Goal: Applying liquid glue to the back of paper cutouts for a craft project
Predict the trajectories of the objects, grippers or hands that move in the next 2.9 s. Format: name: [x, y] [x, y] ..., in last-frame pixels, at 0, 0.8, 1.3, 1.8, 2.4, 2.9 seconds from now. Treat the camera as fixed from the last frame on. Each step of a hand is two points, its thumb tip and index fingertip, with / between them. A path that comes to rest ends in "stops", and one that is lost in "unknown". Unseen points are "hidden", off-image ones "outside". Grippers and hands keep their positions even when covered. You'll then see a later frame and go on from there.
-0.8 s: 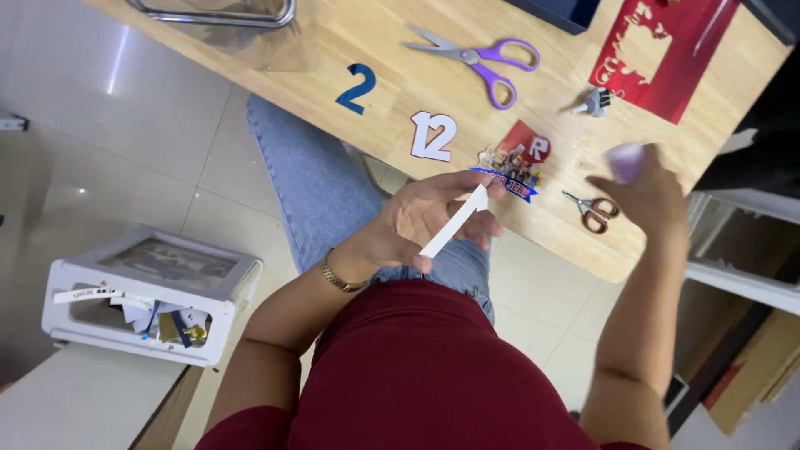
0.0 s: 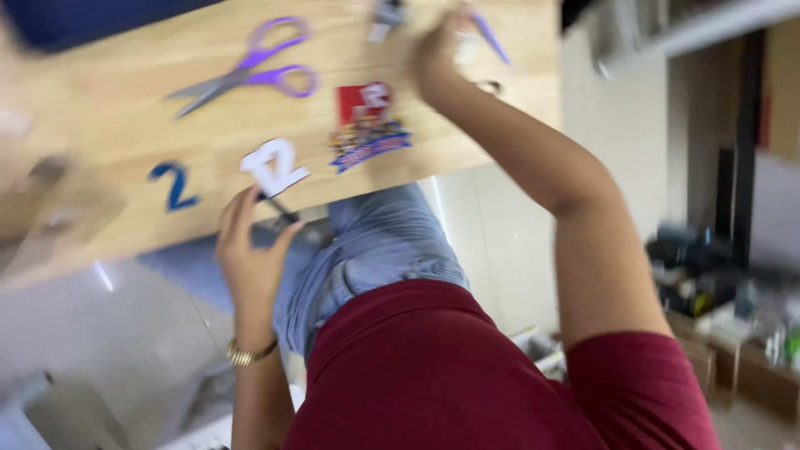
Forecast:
blue number 1 paper cutout: [278, 206] [263, 186] [251, 201] [250, 204] [255, 195] [266, 189]
glue bottle with purple label: [464, 45] [428, 65] [428, 65] [428, 65] [428, 65] hidden
left hand: [300, 221]/[258, 188] [285, 202]/[245, 160] [281, 221]/[216, 168] [278, 227]/[214, 171] [272, 230]/[194, 171] [199, 209]/[185, 189]
right hand: [440, 56]/[450, 51] [292, 177]/[287, 143] [265, 225]/[247, 192] [266, 223]/[246, 197] [275, 214]/[243, 189] [277, 208]/[257, 181]

